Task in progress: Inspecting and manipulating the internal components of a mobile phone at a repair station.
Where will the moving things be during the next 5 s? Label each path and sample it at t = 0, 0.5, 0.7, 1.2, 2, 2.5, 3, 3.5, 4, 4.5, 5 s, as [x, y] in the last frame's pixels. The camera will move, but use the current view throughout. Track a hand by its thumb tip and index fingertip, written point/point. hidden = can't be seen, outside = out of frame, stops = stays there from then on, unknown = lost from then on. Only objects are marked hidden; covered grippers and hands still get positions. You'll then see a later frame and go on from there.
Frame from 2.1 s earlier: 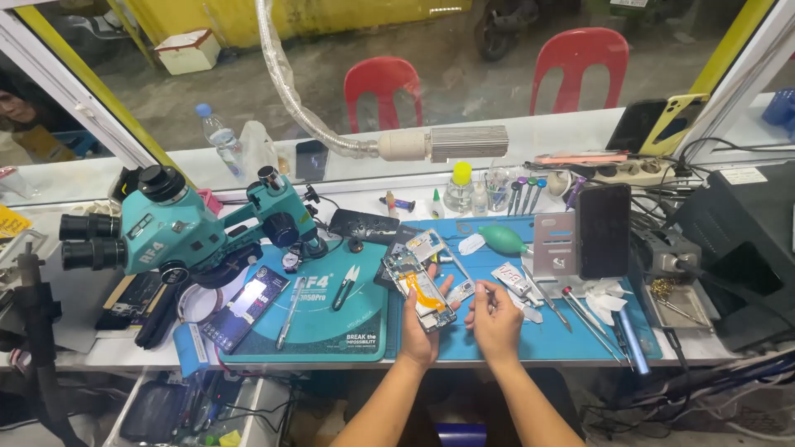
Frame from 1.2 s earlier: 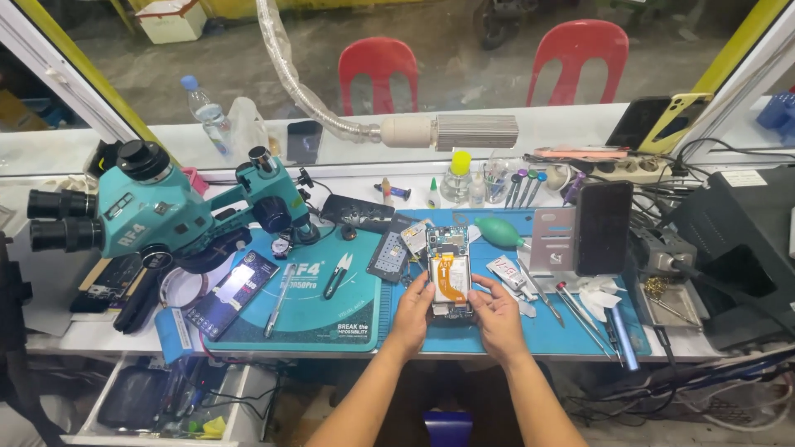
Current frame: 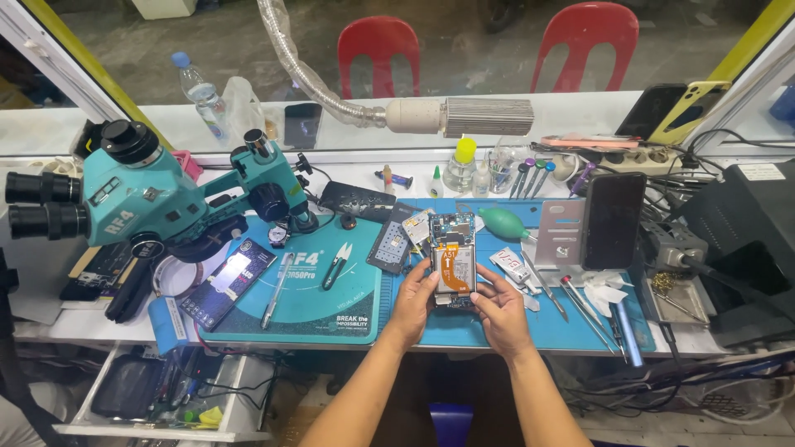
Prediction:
opened phone with white battery: [453, 262] [449, 260] [444, 253] [443, 257] [456, 266] [444, 262] [463, 271] [448, 261] [437, 263] [435, 269] [432, 260]
orange flex cable: [448, 272] [445, 271] [442, 264] [442, 268] [455, 278] [447, 269] [465, 280] [453, 270] [445, 269] stops
left hand: [436, 274]/[439, 257] [446, 274]/[439, 254] [442, 272]/[432, 255] [447, 281]/[434, 260] [455, 285]/[448, 261] [444, 275]/[438, 254] [436, 281]/[455, 269] [409, 334]/[416, 329] [237, 365]/[237, 351] [217, 343]/[214, 333] [69, 290]/[56, 293]
right hand: [470, 296]/[475, 263] [473, 291]/[473, 269] [493, 281]/[480, 279] [501, 252]/[459, 270] [501, 239]/[471, 255] [473, 281]/[468, 272] [451, 300]/[479, 262] [441, 286]/[477, 251] [427, 279]/[470, 251] [430, 301]/[441, 282] [436, 296]/[445, 286]

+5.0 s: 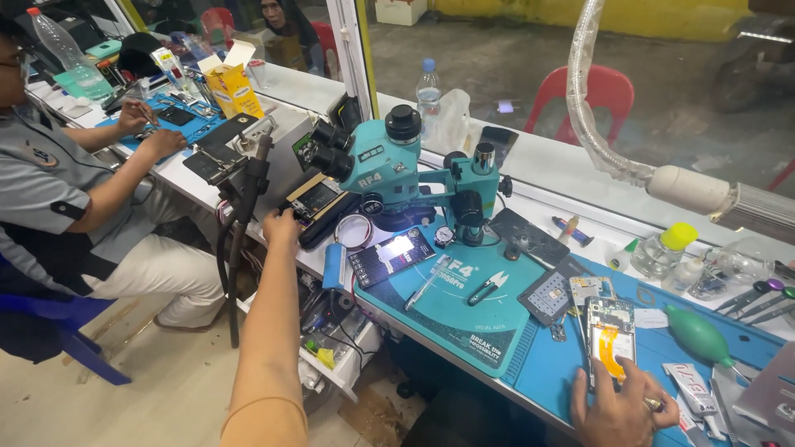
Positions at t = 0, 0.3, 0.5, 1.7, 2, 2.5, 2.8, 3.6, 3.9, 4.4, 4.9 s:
black phone screen frame: [312, 201] [314, 198] [313, 198] [580, 353] [624, 371] [622, 375] [617, 368] [605, 345] [605, 344] [606, 344] [602, 339]
left hand: [287, 211]/[277, 209] [291, 208]/[277, 208] [293, 207]/[282, 210] [527, 376]/[519, 358] [580, 391]/[583, 363] [588, 366]/[600, 354] [584, 362]/[595, 349] [573, 347]/[579, 333] [573, 347]/[579, 332] [574, 346]/[583, 332] [565, 341]/[574, 329]
right hand: [583, 371]/[597, 366] [585, 370]/[593, 368] [586, 369]/[593, 366] [609, 394]/[595, 373] [633, 399]/[636, 382] [638, 394]/[636, 373] [638, 398]/[636, 378] [623, 397]/[623, 377] [624, 398]/[623, 378] [625, 398]/[623, 377] [632, 397]/[629, 373]

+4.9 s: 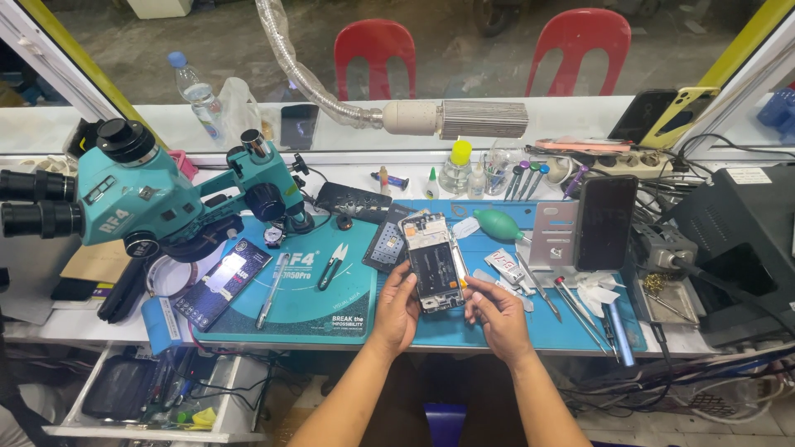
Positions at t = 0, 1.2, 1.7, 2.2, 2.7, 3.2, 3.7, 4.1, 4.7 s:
opened phone with white battery: [461, 267] [461, 267] [461, 267] [461, 267] [461, 267] [461, 267] [427, 278] [443, 276] [414, 303]
black phone screen frame: [432, 262] [423, 256] [425, 257] [403, 283] [229, 278] [229, 274] [222, 287] stops
left hand: [412, 277]/[415, 263] [403, 272]/[406, 258] [405, 273]/[408, 258] [382, 288]/[390, 272] [241, 314]/[207, 282] [237, 299]/[197, 268] [394, 296]/[399, 323] [419, 286]/[422, 288] [428, 280]/[446, 269]
right hand: [474, 294]/[467, 277] [490, 287]/[479, 271] [489, 287]/[479, 271] [490, 285]/[480, 267] [487, 289]/[478, 271] [479, 293]/[473, 274] [430, 283]/[457, 248] [443, 282]/[469, 244] [435, 309]/[457, 269]

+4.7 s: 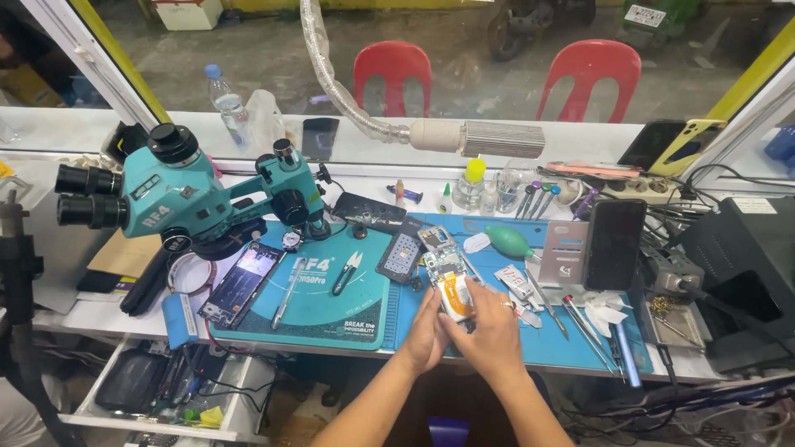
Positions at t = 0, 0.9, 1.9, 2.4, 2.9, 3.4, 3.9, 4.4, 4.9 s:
opened phone with white battery: [451, 284] [453, 301] [470, 314] [472, 316] [471, 310] [440, 284] [438, 287] [433, 280] [434, 280]
orange flex cable: [452, 296] [450, 306] [473, 326] [476, 328] [472, 321] [440, 288] stops
left hand: [439, 289]/[456, 279] [445, 293]/[463, 288] [479, 313]/[486, 314] [483, 312]/[487, 315] [469, 305]/[482, 299] [457, 299]/[449, 274] [459, 300]/[459, 279] [456, 291]/[449, 274] [457, 290]/[449, 274]
right hand: [444, 318]/[468, 279] [492, 310]/[490, 284] [482, 306]/[469, 265] [484, 307]/[469, 270] [494, 304]/[481, 261] [554, 291]/[511, 293] [543, 291]/[507, 295] [535, 299]/[501, 298] [532, 298]/[501, 302]

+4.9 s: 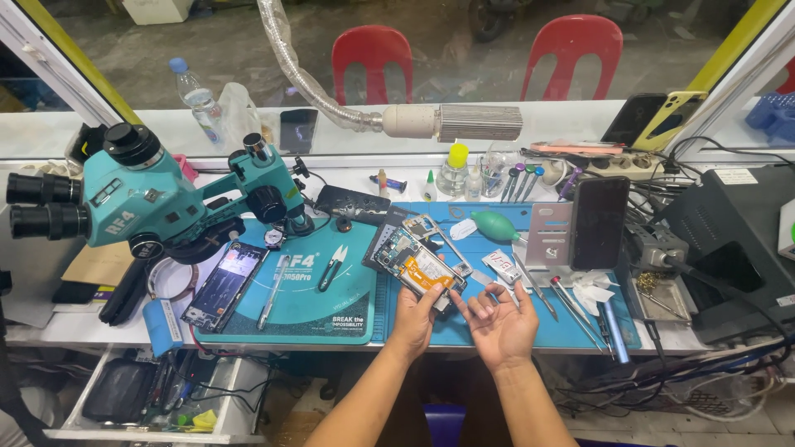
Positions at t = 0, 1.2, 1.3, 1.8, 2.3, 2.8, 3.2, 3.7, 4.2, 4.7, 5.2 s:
opened phone with white battery: [420, 269] [422, 271] [423, 272] [431, 273] [432, 271] [429, 273] [445, 286] stops
orange flex cable: [420, 276] [422, 277] [423, 279] [443, 286] [430, 273] [428, 279] [443, 290] [450, 298] [448, 299] [451, 298] [460, 297]
left hand: [443, 279]/[435, 262] [445, 280]/[438, 263] [443, 277]/[440, 264] [435, 278]/[446, 274] [422, 274]/[448, 268] [401, 281]/[446, 268] [416, 279]/[467, 277] [418, 281]/[461, 276] [418, 281]/[465, 270] [419, 278]/[464, 271] [422, 280]/[465, 284]
right hand: [519, 282]/[488, 288] [533, 279]/[504, 281] [529, 280]/[504, 282] [455, 297]/[458, 281] [436, 300]/[439, 283] [437, 301]/[438, 289] [444, 295]/[444, 260] [451, 295]/[444, 262] [460, 287]/[460, 254] [456, 289]/[452, 258] [462, 288]/[459, 261]

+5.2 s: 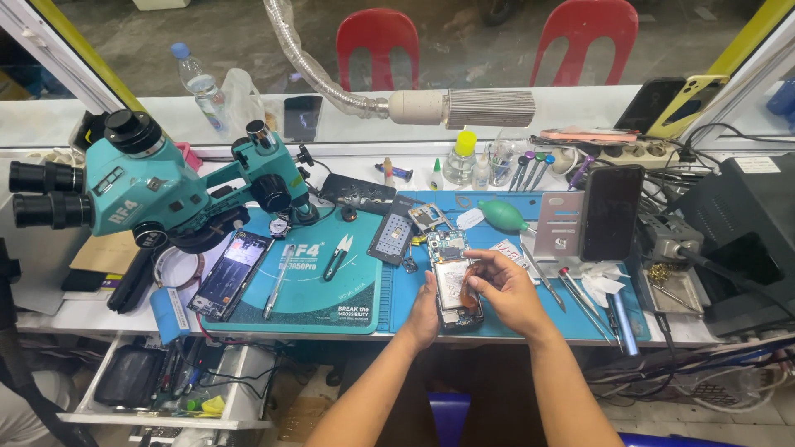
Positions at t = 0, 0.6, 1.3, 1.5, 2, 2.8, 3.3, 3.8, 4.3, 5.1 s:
opened phone with white battery: [455, 279] [431, 272] [432, 270] [435, 269] [435, 265] [419, 258] stops
orange flex cable: [467, 288] [487, 252] [459, 233] stops
red-capped silver screwdriver: [586, 304] [586, 304] [586, 304] [586, 304] [586, 304] [586, 304] [582, 283] [591, 281] [484, 303] [472, 306]
left hand: [428, 272]/[472, 275] [409, 271]/[447, 257] [407, 271]/[437, 248] [410, 266]/[442, 247] [409, 268]/[443, 250] [405, 264]/[425, 245] [400, 255]/[443, 255] [392, 266]/[433, 245] [397, 266]/[439, 248] [397, 267]/[440, 253]
right hand: [470, 279]/[466, 251] [503, 246]/[514, 233] [485, 251]/[493, 232] [491, 275]/[490, 260] [480, 294]/[480, 278] [568, 278]/[569, 268] [592, 296]/[589, 284] [594, 288]/[604, 259] [485, 311]/[496, 296] [456, 306]/[474, 306]

